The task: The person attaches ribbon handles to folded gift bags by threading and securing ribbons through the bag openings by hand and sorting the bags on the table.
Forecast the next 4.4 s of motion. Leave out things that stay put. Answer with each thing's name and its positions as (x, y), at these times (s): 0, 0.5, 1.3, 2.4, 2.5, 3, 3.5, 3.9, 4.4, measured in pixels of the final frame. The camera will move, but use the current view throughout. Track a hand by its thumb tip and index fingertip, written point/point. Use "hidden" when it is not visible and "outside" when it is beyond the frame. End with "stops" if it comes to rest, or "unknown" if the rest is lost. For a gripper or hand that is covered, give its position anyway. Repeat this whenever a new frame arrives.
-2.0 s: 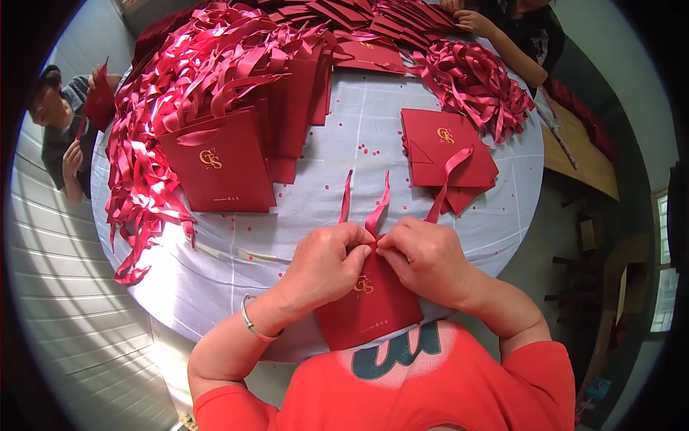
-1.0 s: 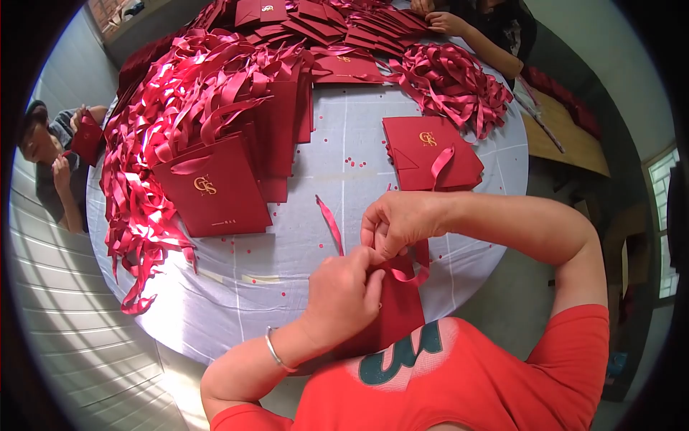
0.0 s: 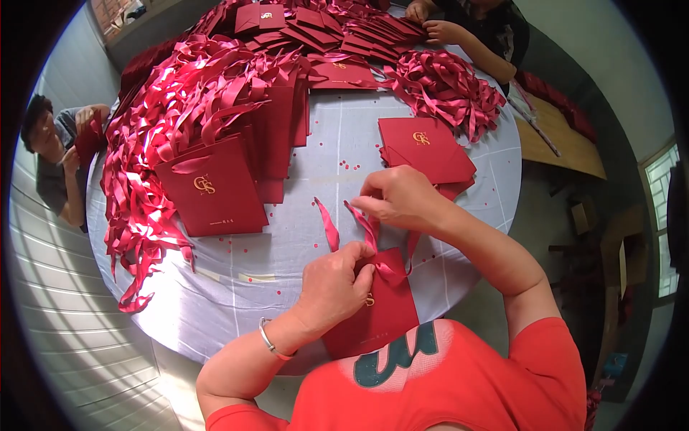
red gift bag with gold logo: (371, 306) (370, 306) (371, 305) (371, 302) (372, 303) (370, 301) (364, 305) (359, 306) (351, 310)
pink satin ribbon: (389, 269) (386, 267) (393, 268) (403, 245) (389, 250) (387, 261) (369, 252) (356, 250) (351, 248)
left hand: (369, 266)/(366, 253) (370, 265)/(368, 254) (368, 264)/(366, 250) (361, 255)/(358, 244) (364, 256)/(363, 249) (353, 267)/(357, 251) (323, 271)/(331, 258) (321, 280)/(328, 280) (322, 277)/(326, 279)
right hand: (358, 204)/(370, 199) (357, 187)/(363, 191) (424, 258)/(405, 242) (451, 261)/(431, 235) (427, 252)/(418, 239) (391, 240)/(379, 232) (378, 261)/(371, 256) (370, 258)/(360, 251) (350, 282)/(341, 276)

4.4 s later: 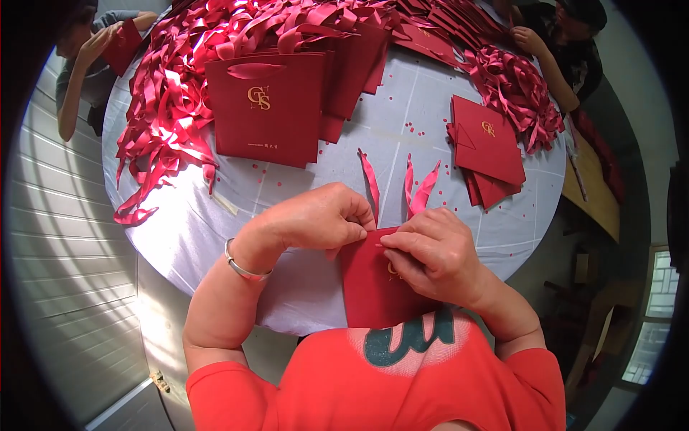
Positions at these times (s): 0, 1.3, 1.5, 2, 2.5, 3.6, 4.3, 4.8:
red gift bag with gold logo: (385, 280) (396, 281) (398, 280) (408, 281) (406, 280) (403, 278) (397, 275) (397, 278)
pink satin ribbon: (409, 213) (429, 267) (433, 266) (444, 284) (442, 281) (397, 245) (398, 234) (397, 246)
left hand: (362, 235)/(365, 238) (363, 248)/(372, 230) (370, 261)/(388, 243) (387, 266)/(392, 261) (386, 263)/(391, 256) (383, 254)/(381, 237) (375, 238)/(370, 228) (387, 228)/(372, 231)
right hand: (394, 249)/(391, 240) (407, 216)/(398, 215) (400, 221)/(391, 219) (388, 249)/(370, 240) (390, 210)/(384, 191) (402, 148)/(402, 133) (444, 223)/(443, 221) (452, 224)/(449, 219)

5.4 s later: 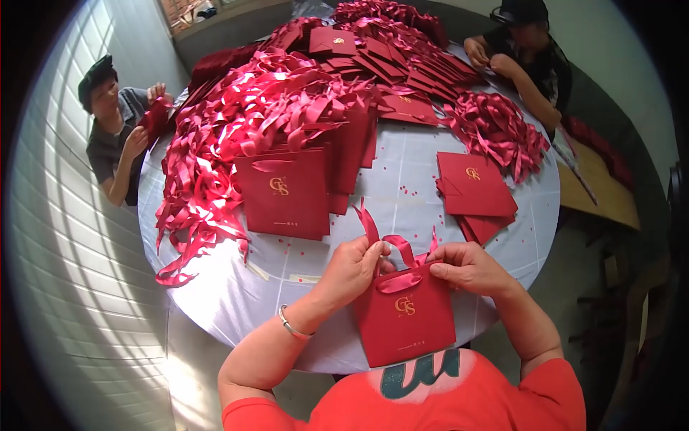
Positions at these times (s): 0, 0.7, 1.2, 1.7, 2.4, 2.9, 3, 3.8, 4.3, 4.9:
red gift bag with gold logo: (405, 312) (408, 307) (317, 197) (286, 215) (273, 221) stops
pink satin ribbon: (397, 282) (398, 277) (331, 156) (284, 181) (267, 190) stops
red gift bag with folded base: (474, 184) (474, 184) (474, 184) (474, 184) (468, 187) (451, 210) (434, 241) (387, 305) (388, 317) (387, 319)
left hand: (381, 244)/(387, 253) (376, 234)/(387, 247) (174, 199)/(194, 175) (208, 190)/(216, 180) (381, 256)/(389, 251) (373, 245)/(376, 228) (367, 239)/(371, 217) (388, 265)/(379, 265) (392, 273)/(385, 274) (392, 274)/(384, 275)
right hand: (430, 266)/(426, 266) (407, 255)/(399, 251) (337, 170)/(336, 148) (308, 166)/(311, 147) (467, 217)/(469, 162) (448, 256)/(452, 208) (433, 285)/(434, 236) (397, 354)/(379, 313) (482, 147)/(476, 145) (561, 81)/(558, 77)

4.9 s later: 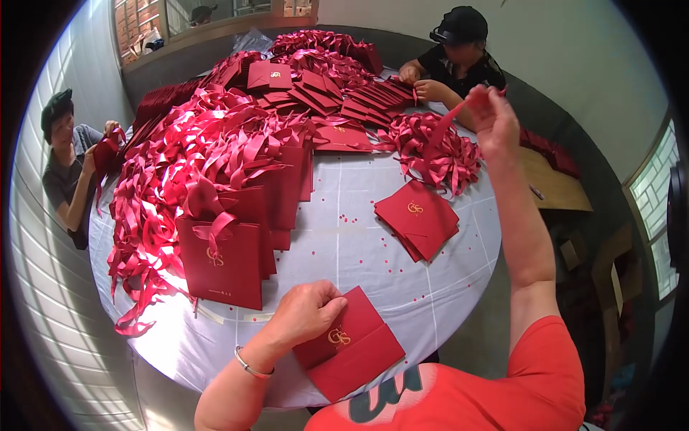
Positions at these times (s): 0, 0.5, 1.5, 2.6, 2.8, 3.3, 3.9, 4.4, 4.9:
red gift bag with folded base: (347, 344) (344, 340) (347, 336) (349, 339) (349, 340) (363, 344) (357, 341) stops
pink satin ribbon: (441, 129) (435, 235) (427, 260) (399, 294) (399, 294) (410, 301) (381, 302) (376, 298) (390, 302)
left hand: (343, 301)/(336, 303) (338, 297)/(336, 300) (339, 299)/(344, 302) (349, 311)/(340, 303) (348, 312)/(338, 303) (362, 325)/(356, 312) (353, 311)/(344, 303) (346, 307)/(337, 300) (346, 307)/(341, 297)
right hand: (492, 92)/(488, 88) (409, 242)/(406, 241) (361, 305)/(372, 303) (349, 287)/(342, 285) (354, 289)/(346, 290) (361, 314)/(347, 316) (351, 251)/(349, 238) (397, 303)/(404, 293) (440, 310)/(430, 298)

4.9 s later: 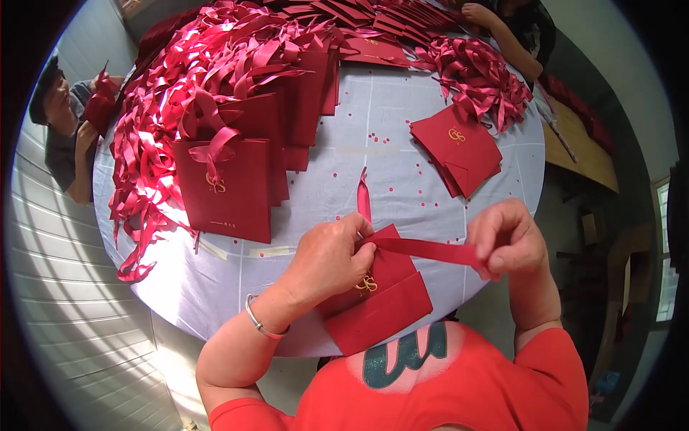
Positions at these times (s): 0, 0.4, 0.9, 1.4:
pink satin ribbon: (428, 250) (420, 232) (412, 238) (376, 226)
left hand: (369, 245)/(364, 232) (370, 247)/(363, 235) (362, 245)/(376, 231) (344, 255)/(347, 243)
right hand: (488, 270)/(480, 253) (502, 222)/(494, 203) (424, 222)/(412, 211) (394, 236)/(385, 228)

